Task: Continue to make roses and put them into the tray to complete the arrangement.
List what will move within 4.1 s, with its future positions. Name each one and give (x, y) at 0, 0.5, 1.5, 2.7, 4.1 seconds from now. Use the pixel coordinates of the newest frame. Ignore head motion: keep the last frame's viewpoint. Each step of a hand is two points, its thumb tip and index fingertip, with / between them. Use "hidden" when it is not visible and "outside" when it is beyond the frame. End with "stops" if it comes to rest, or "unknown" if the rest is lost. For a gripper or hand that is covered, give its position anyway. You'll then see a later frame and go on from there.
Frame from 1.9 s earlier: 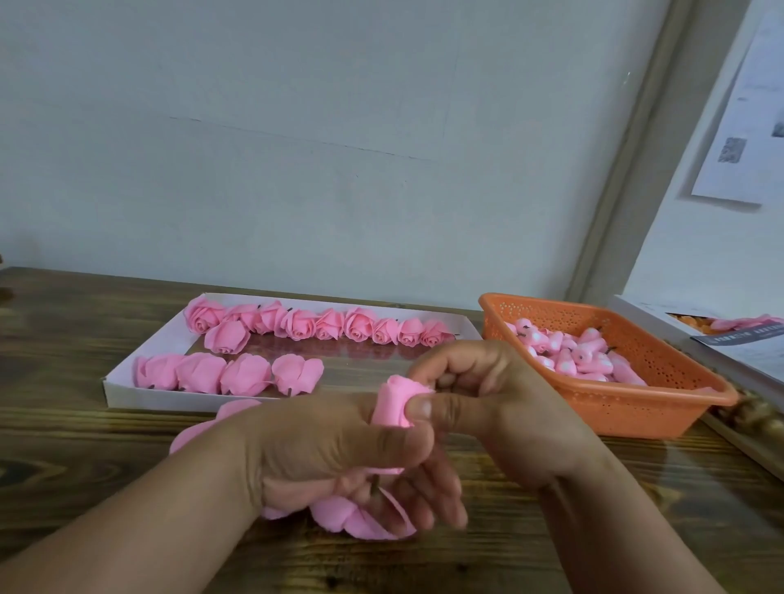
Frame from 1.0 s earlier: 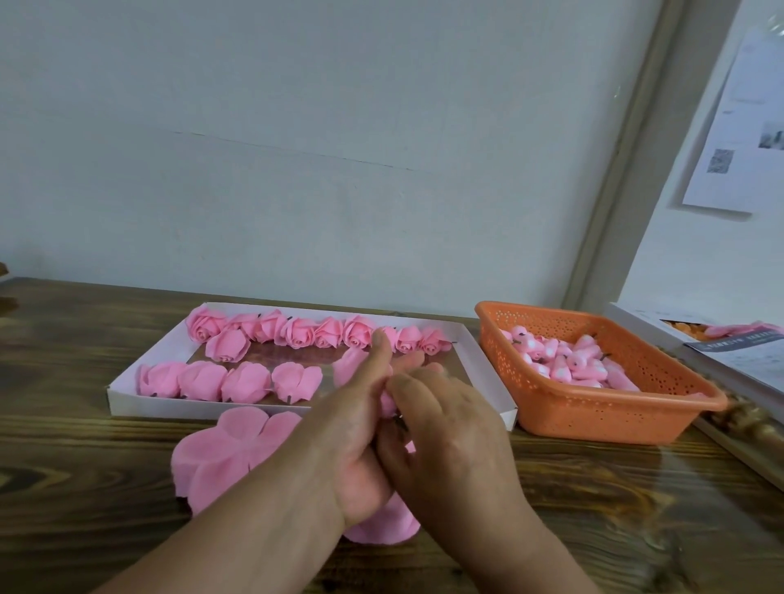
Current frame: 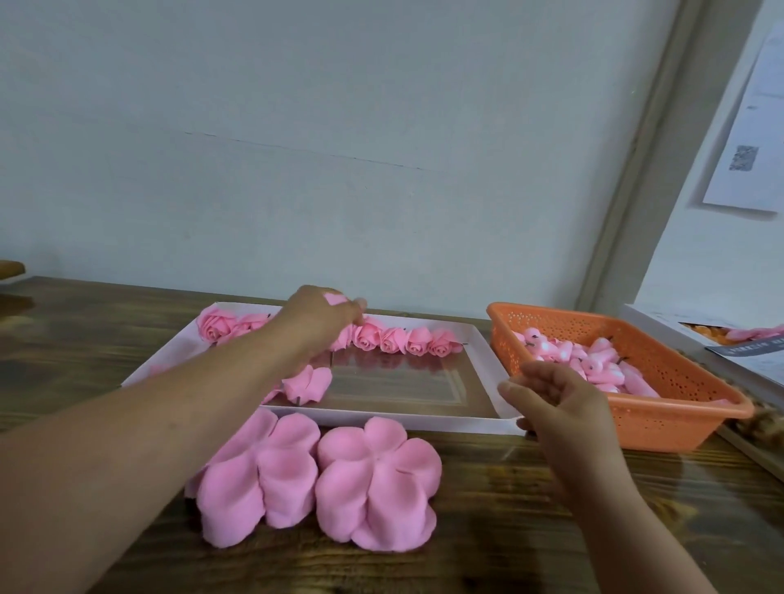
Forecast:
pink foam rose: (336, 303) hidden hidden (343, 401) (334, 386)
left hand: (363, 299)/(361, 326) (378, 360)/(353, 373) (362, 382)/(345, 388) (363, 379)/(348, 386) (359, 436)/(357, 441)
right hand: (497, 382)/(513, 362) (502, 399)/(510, 383) (494, 407)/(496, 403) (590, 382)/(576, 380) (616, 344)/(626, 352)

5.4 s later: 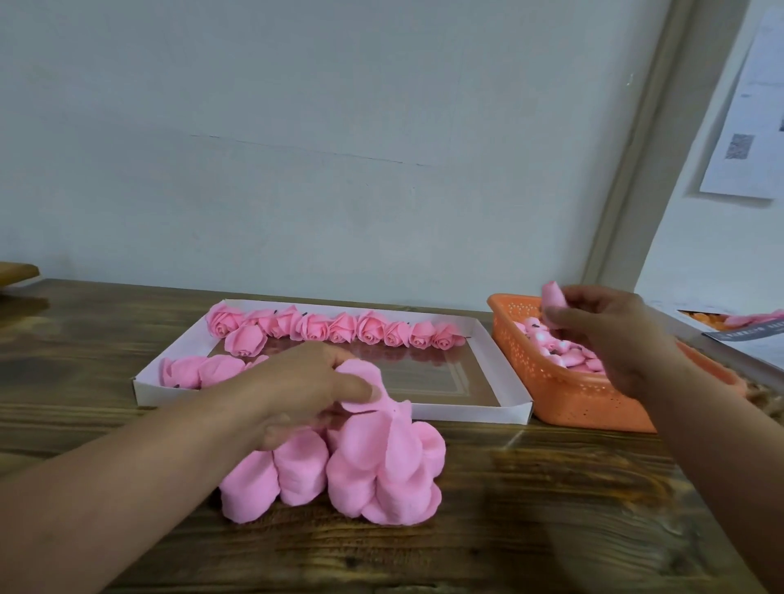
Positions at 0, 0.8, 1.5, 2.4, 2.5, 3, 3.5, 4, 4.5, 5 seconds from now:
pink rosebud core with stem: (554, 303) (458, 350) (464, 351) (455, 370) (452, 368) (445, 372) (439, 383) (430, 379) (419, 378) (410, 380)
pink five-petal sheet: (381, 414) (425, 391) (428, 388) (435, 421) (437, 412) (421, 380) (411, 399) (409, 401) (403, 405) (400, 412)
left hand: (378, 399)/(381, 394) (417, 388)/(436, 375) (418, 379)/(438, 374) (446, 404)/(452, 408) (455, 409)/(455, 392) (411, 368)/(422, 364) (426, 383)/(434, 380) (412, 391)/(424, 379) (423, 403)/(428, 387) (411, 401)/(415, 391)
right hand: (542, 310)/(541, 297) (455, 365)/(444, 342) (457, 365)/(457, 344) (445, 389)/(453, 372) (443, 386)/(452, 369) (435, 391)/(440, 368) (430, 394)/(430, 378) (421, 392)/(425, 354) (413, 395)/(411, 383) (416, 393)/(410, 374)

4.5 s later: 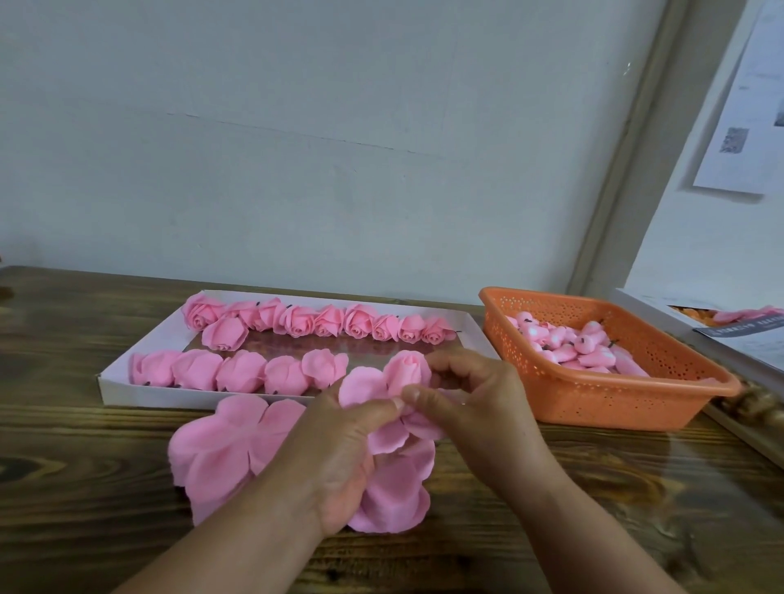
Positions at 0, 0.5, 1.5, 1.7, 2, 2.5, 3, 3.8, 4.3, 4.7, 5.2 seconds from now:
pink rosebud core with stem: (408, 377) (399, 379) (416, 382) (415, 383) (409, 389) (403, 407) (404, 410) (406, 405) (400, 403) (409, 421) (410, 431)
pink five-petal sheet: (391, 404) (388, 410) (399, 411) (400, 411) (385, 413) (398, 424) (402, 429) (419, 432) (413, 447) (420, 462) (422, 470)
left hand: (412, 405)/(418, 387) (399, 401)/(404, 390) (406, 403)/(415, 391) (404, 400)/(418, 396) (373, 394)/(389, 405) (391, 389)/(416, 403) (394, 377)/(428, 406) (408, 419)/(446, 415) (413, 413)/(439, 422) (427, 432)/(439, 455) (426, 434)/(437, 463)
right hand: (402, 395)/(399, 383) (405, 394)/(399, 373) (410, 401)/(402, 377) (410, 397)/(395, 373) (403, 408)/(395, 378) (403, 425)/(396, 402) (401, 428)/(404, 372) (414, 418)/(413, 408) (399, 422)/(406, 423) (405, 416)/(417, 392) (408, 419)/(421, 430)

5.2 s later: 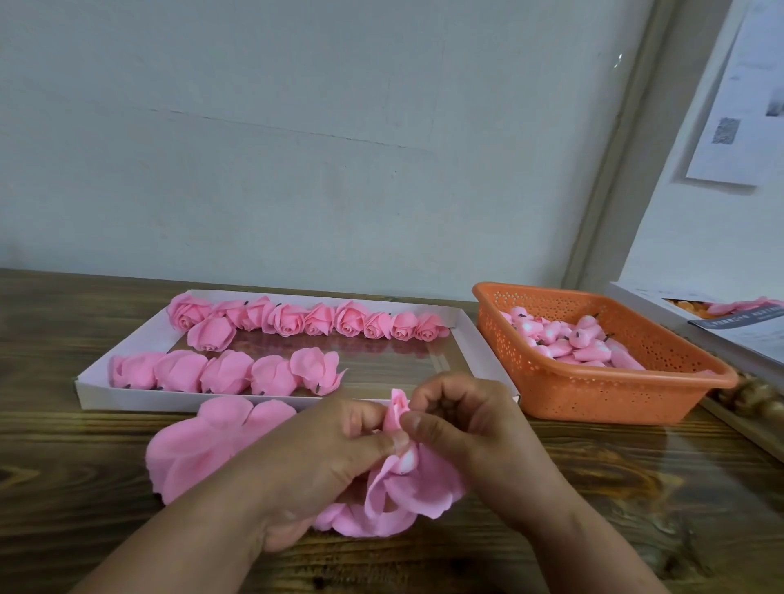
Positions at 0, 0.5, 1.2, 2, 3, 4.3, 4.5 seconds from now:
pink rosebud core with stem: (399, 429) (427, 410) (383, 428) (385, 429) (406, 409) stops
pink five-petal sheet: (412, 469) (421, 437) (393, 441) (386, 452) (403, 439) stops
left hand: (416, 432)/(428, 462) (425, 386)/(440, 422) (387, 403)/(417, 444) (382, 359)/(455, 436) (414, 427)/(412, 409) (402, 433)/(420, 424) (413, 439)/(426, 424)
right hand: (397, 416)/(410, 427) (435, 388)/(446, 415) (385, 418)/(403, 442) (376, 429)/(379, 427) (409, 407)/(419, 402) (402, 426)/(409, 424) (403, 412)/(416, 415)

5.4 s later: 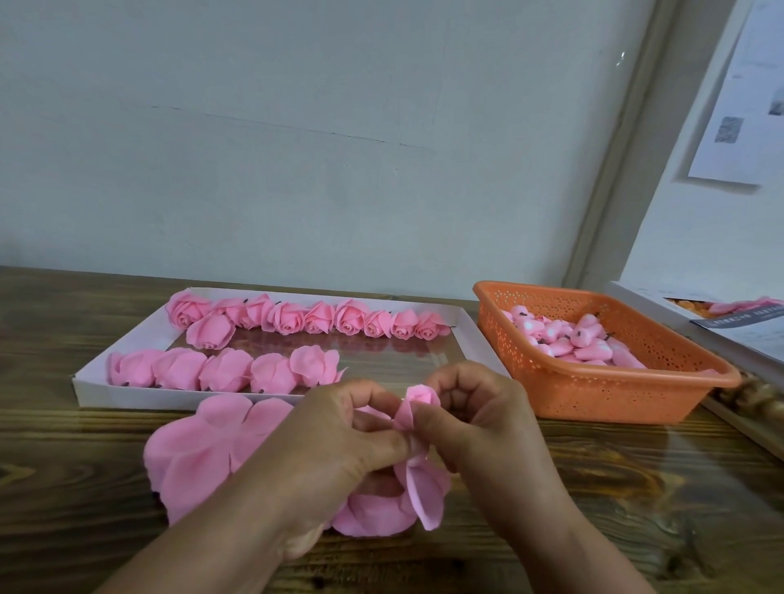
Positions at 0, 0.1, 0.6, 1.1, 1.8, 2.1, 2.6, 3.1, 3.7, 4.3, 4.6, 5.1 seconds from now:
pink five-petal sheet: (418, 456) (417, 456) (415, 470) (416, 472) (411, 464) (410, 465) (413, 461) (410, 458) (415, 453) (411, 450) (412, 450) (404, 456)
left hand: (431, 453)/(424, 421) (424, 455)/(423, 425) (422, 452)/(427, 435) (424, 445)/(424, 431) (419, 424)/(434, 408) (418, 426)/(439, 397) (421, 438)/(436, 411) (409, 429)/(416, 409) (417, 437)/(432, 436) (387, 409)/(399, 413) (406, 414)/(440, 402) (418, 406)/(440, 430)
right hand: (394, 409)/(416, 422) (400, 408)/(413, 418) (418, 424)/(408, 414) (418, 407)/(421, 420) (417, 387)/(425, 412) (417, 387)/(421, 415) (416, 383)/(423, 417) (413, 395)/(425, 418) (419, 387)/(435, 410) (417, 389)/(433, 412) (420, 383)/(433, 411) (409, 391)/(422, 420)

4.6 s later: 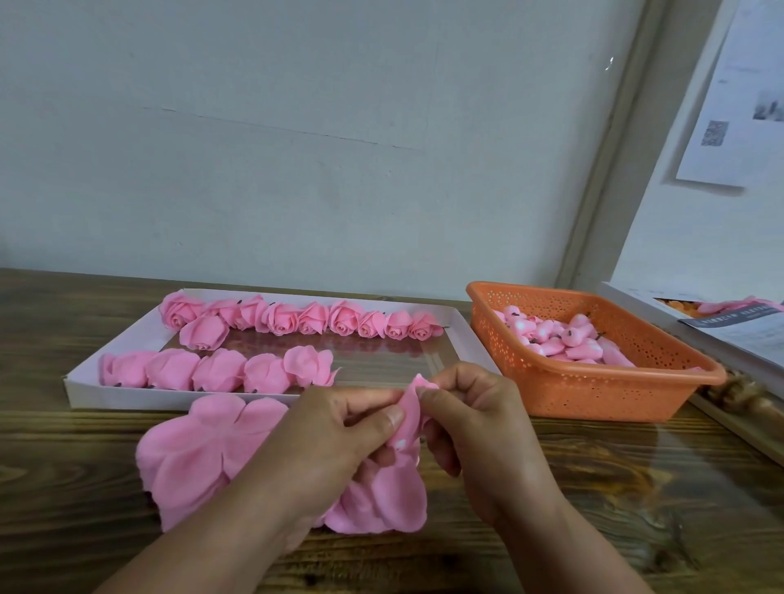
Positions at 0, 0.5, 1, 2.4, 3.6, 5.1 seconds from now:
pink rosebud core with stem: (409, 414) (401, 421) (401, 416) (386, 397) (401, 397) (407, 396)
pink five-petal sheet: (403, 447) (395, 453) (398, 446) (376, 426) (400, 402) (407, 402)
left hand: (397, 412)/(430, 400) (409, 404)/(431, 427) (409, 403)/(430, 422) (395, 421)/(409, 411) (401, 420)/(414, 416) (407, 394)/(436, 392)
right hand: (412, 381)/(424, 409) (400, 389)/(413, 417) (397, 404)/(407, 400) (372, 459)/(372, 413) (401, 404)/(396, 395) (420, 380)/(426, 383)

